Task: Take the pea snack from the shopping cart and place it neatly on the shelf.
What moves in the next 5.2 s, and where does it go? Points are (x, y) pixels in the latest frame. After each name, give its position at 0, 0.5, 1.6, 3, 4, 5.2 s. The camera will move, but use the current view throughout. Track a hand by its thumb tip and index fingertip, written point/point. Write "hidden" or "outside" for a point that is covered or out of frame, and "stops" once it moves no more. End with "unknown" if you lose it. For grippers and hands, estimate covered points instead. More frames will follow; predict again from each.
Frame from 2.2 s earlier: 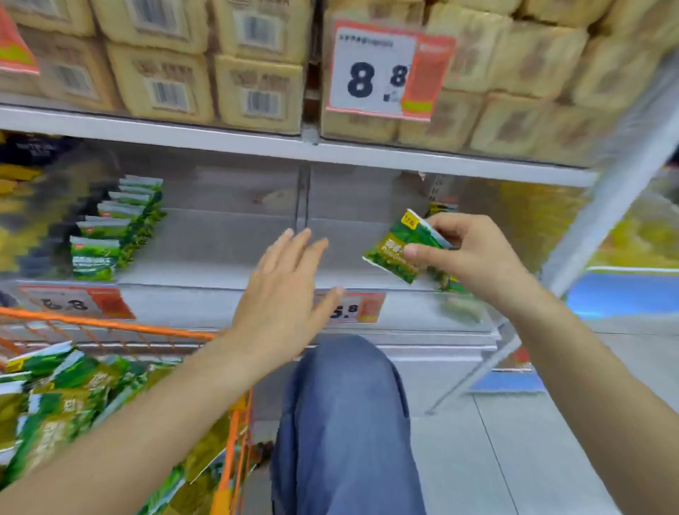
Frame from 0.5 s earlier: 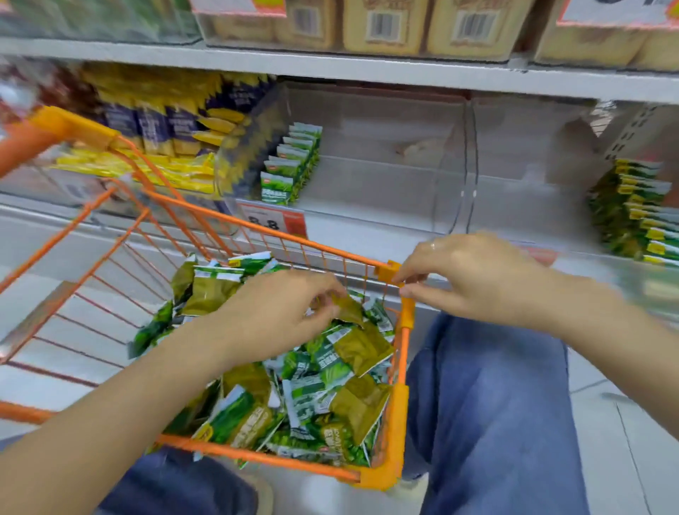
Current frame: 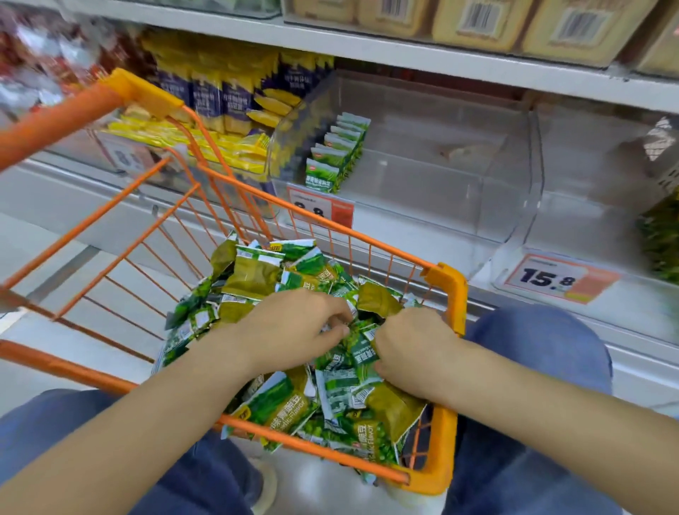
green and olive pea packet with yellow logo: (398, 329) (386, 308) outside outside outside hidden
green pea packet with red logo: hidden hidden hidden hidden (357, 356) (321, 211)
left hand: (352, 321)/(359, 312) (364, 279)/(365, 281) (574, 247)/(531, 224) (571, 248)/(523, 242) (371, 279)/(370, 269) (297, 215)/(281, 226)
right hand: (370, 350)/(398, 354) (379, 262)/(382, 273) outside outside (439, 304)/(433, 306) (327, 220)/(325, 217)

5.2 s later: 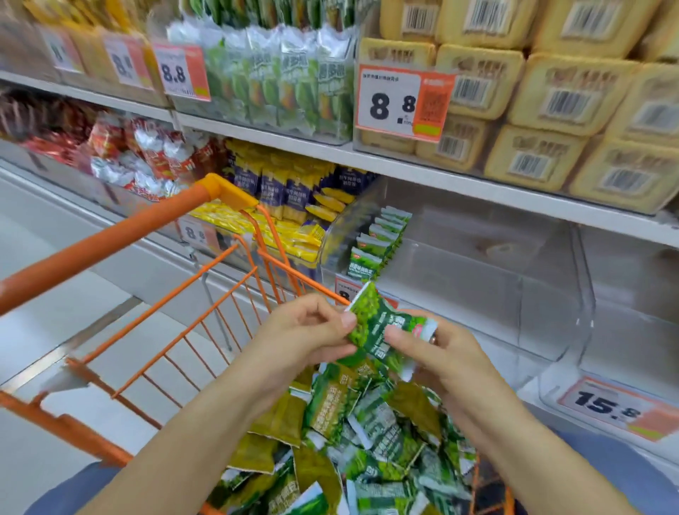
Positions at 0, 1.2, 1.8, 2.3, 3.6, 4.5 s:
green pea packet with red logo: (384, 330) (360, 275) (359, 274) stops
green and olive pea packet with yellow logo: (416, 407) (416, 407) (416, 407) (416, 407) (416, 407) (407, 377)
left hand: (355, 324)/(339, 331) (324, 271)/(319, 254) (324, 272)/(320, 258) (324, 272)/(320, 258) (324, 273)/(321, 260) (393, 349)/(398, 344)
right hand: (385, 335)/(379, 324) (361, 282)/(375, 277) (373, 284)/(378, 284) (359, 283)/(379, 280) (360, 282)/(376, 274) (395, 376)/(390, 355)

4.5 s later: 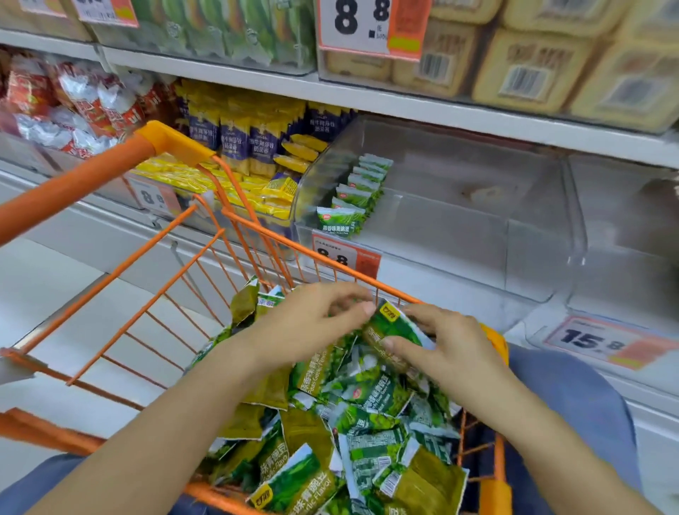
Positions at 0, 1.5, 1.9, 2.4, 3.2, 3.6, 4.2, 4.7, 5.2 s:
green and olive pea packet with yellow logo: (394, 332) outside outside outside outside outside outside stops
left hand: (377, 305)/(383, 300) (605, 298)/(561, 286) (604, 298)/(563, 286) (606, 296)/(565, 286) (605, 298)/(566, 290) (604, 297)/(566, 290) (604, 297)/(564, 293) (602, 298)/(563, 298) (578, 308)/(586, 280)
right hand: (381, 333)/(374, 312) outside outside outside outside outside outside/(677, 295) outside (605, 264)/(586, 260)

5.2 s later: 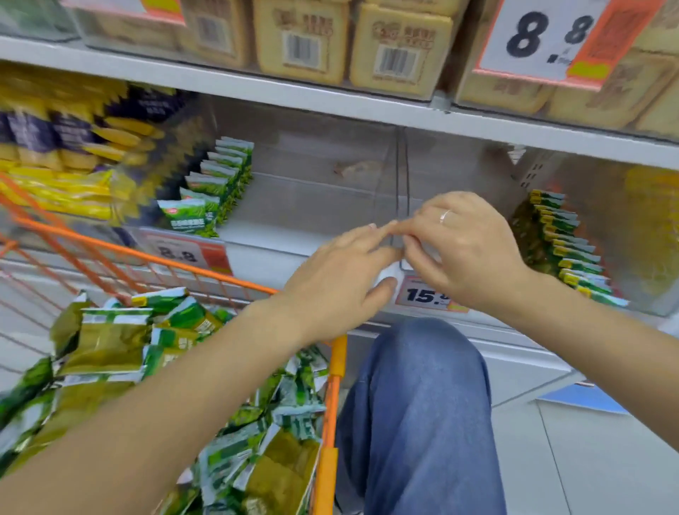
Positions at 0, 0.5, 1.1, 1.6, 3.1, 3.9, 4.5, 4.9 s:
green pea packet with red logo: hidden (205, 392) (157, 323) (175, 172) (142, 218) hidden hidden hidden
green and olive pea packet with yellow logo: hidden hidden hidden (94, 351) (94, 351) (134, 243) (189, 209) (172, 206)
left hand: (394, 270)/(406, 242) (168, 356)/(185, 339) (146, 309)/(155, 310) (92, 224)/(100, 208) (116, 301)/(119, 287) (116, 259)/(131, 266) (139, 263)/(134, 222) (139, 264)/(131, 220)
right hand: (407, 226)/(399, 225) (207, 417)/(204, 353) (165, 318)/(170, 307) (166, 182)/(180, 173) (124, 278)/(127, 281) (136, 233)/(140, 235) (195, 207)/(201, 199) (184, 198)/(187, 198)

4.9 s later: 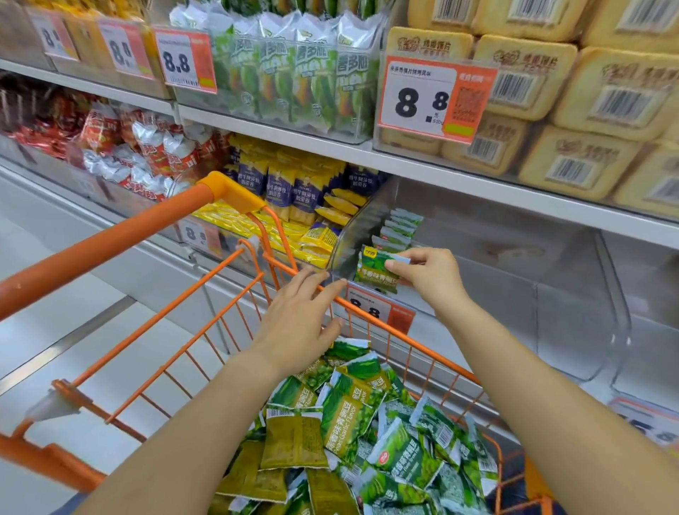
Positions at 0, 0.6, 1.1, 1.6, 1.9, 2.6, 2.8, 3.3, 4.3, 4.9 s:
green and olive pea packet with yellow logo: (380, 269) outside outside outside outside outside outside hidden hidden hidden
green pea packet with red logo: hidden hidden hidden hidden hidden hidden hidden hidden (380, 475) (391, 316)
left hand: (347, 313)/(344, 273) outside (668, 370)/(605, 360) (671, 370)/(608, 364) (669, 368)/(609, 363) (663, 365)/(608, 360) (665, 365)/(610, 362) (669, 386)/(625, 375) (363, 403)/(368, 398) (397, 324)/(389, 318)
right hand: (386, 262)/(389, 263) outside outside outside outside outside outside outside (381, 479)/(384, 456) (385, 318)/(392, 303)

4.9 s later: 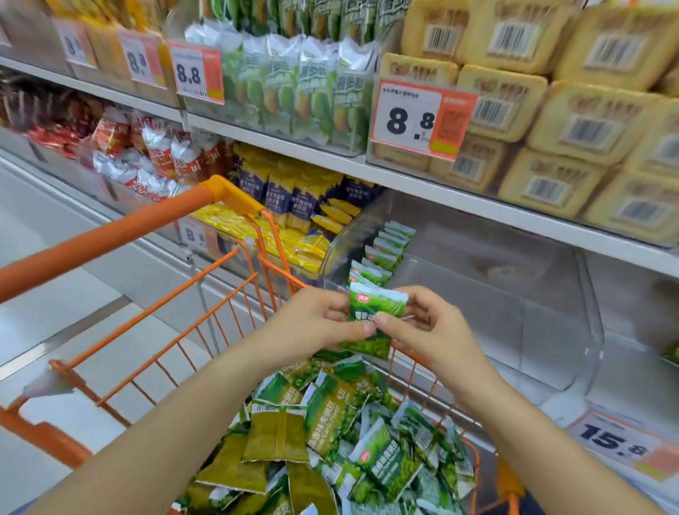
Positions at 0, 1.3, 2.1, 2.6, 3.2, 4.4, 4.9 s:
green pea packet with red logo: (375, 316) (354, 287) (354, 287) (354, 287) (354, 287) hidden hidden
green pea packet with red logo: (383, 458) (383, 458) (383, 458) (386, 396) (393, 268) (356, 273) (356, 274)
left hand: (379, 325)/(373, 321) (334, 345)/(316, 352) (358, 414)/(363, 402) (378, 367)/(375, 359) (335, 301)/(325, 285) stops
right hand: (368, 318)/(377, 305) (373, 283)/(364, 289) (377, 285)/(366, 291) (369, 285)/(355, 289) (387, 267)/(394, 272) (352, 273)/(358, 284) (352, 282)/(360, 283)

